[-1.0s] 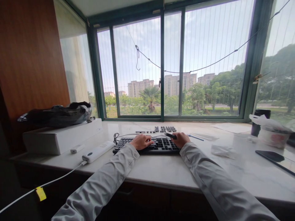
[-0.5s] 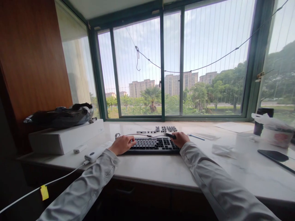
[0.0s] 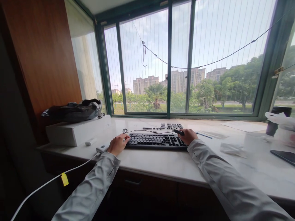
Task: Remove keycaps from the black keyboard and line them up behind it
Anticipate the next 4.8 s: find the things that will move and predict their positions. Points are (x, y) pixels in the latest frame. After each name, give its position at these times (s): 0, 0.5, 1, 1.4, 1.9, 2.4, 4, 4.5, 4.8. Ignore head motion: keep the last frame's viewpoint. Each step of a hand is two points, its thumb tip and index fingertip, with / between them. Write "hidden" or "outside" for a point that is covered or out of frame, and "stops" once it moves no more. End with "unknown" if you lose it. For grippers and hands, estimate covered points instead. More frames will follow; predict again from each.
black handheld prying tool: (179, 132) (164, 129) (149, 127) (147, 127) (145, 127) (145, 127) hidden (138, 129) (138, 130)
left hand: (129, 139)/(130, 139) (135, 144)/(136, 142) stops

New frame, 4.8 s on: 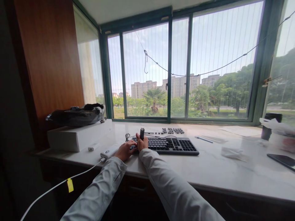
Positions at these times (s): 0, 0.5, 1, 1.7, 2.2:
black handheld prying tool: (142, 134) (142, 136) (139, 141) (181, 141) (178, 141)
left hand: (137, 149)/(138, 147) (137, 148)/(138, 147) (135, 147)/(135, 145) (136, 146)/(135, 144) (138, 142)/(138, 140)
right hand: (136, 134)/(138, 141) (136, 134)/(139, 142) (134, 140)/(137, 146) (179, 140)/(179, 142) (179, 142)/(178, 143)

